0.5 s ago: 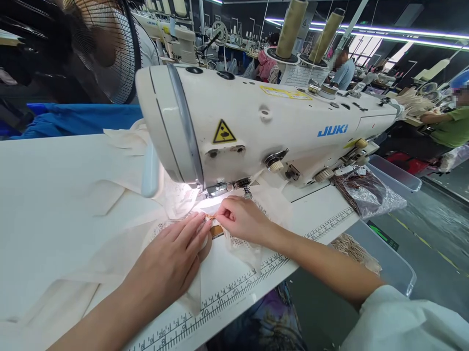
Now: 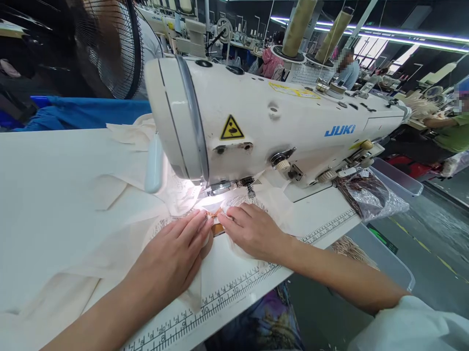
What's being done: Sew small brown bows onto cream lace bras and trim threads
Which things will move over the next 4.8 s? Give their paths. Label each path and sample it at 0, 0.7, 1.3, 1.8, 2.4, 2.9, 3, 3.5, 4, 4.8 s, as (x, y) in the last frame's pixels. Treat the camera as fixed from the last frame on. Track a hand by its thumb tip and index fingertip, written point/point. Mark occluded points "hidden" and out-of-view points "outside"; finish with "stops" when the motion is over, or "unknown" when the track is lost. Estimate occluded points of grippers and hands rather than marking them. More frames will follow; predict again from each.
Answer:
cream lace bra: (207, 224) (206, 223) (192, 201) (193, 201) (191, 200) (190, 201) (190, 200) (190, 198) stops
small brown bow: (214, 214) (214, 214) (211, 194) (212, 195) (212, 195) (212, 195) (212, 195) (211, 194) hidden hidden
left hand: (201, 246)/(214, 223) (204, 243)/(214, 222) (197, 218)/(215, 201) (198, 219)/(218, 200) (199, 219)/(219, 197) (200, 218)/(212, 201) (200, 218)/(214, 201) (199, 218)/(214, 202) (198, 218)/(211, 203) (195, 216)/(208, 204)
right hand: (230, 223)/(221, 216) (221, 236)/(223, 217) (222, 207)/(220, 197) (226, 204)/(220, 197) stops

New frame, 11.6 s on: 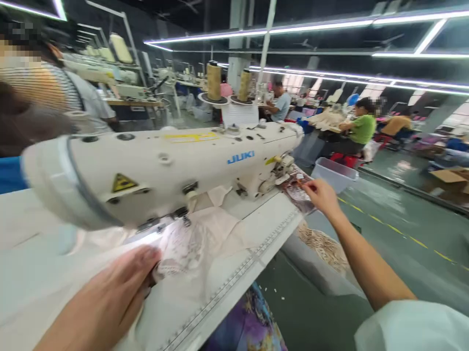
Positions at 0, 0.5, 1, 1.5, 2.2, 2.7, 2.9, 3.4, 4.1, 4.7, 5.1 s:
cream lace bra: (170, 253) (129, 289) (128, 280) (131, 278) (133, 272) (128, 251) (123, 246) stops
small brown bow: (300, 182) (141, 270) (143, 259) (144, 258) (146, 258) (152, 246) (153, 237) (155, 234) (154, 236) (155, 236) hidden
left hand: (143, 288)/(161, 261) (119, 303)/(145, 276) (114, 304)/(142, 265) (122, 300)/(145, 276) (126, 303)/(148, 266) (134, 283)/(156, 255) (137, 271)/(157, 245) stops
right hand: (301, 188)/(299, 191) (148, 267)/(152, 272) (157, 254)/(163, 259) (155, 254)/(159, 257) (165, 265)/(157, 260) (173, 246)/(166, 249) (174, 236)/(167, 244) (172, 234)/(170, 243) (171, 236)/(171, 243) (171, 235)/(173, 238) (174, 233)/(171, 238)

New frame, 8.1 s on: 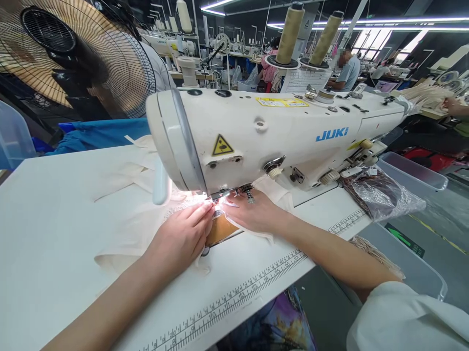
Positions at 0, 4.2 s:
cream lace bra: (193, 204) (182, 222)
left hand: (208, 228)/(219, 211) (182, 225)/(189, 212)
right hand: (232, 207)/(227, 207) (246, 195)/(248, 201)

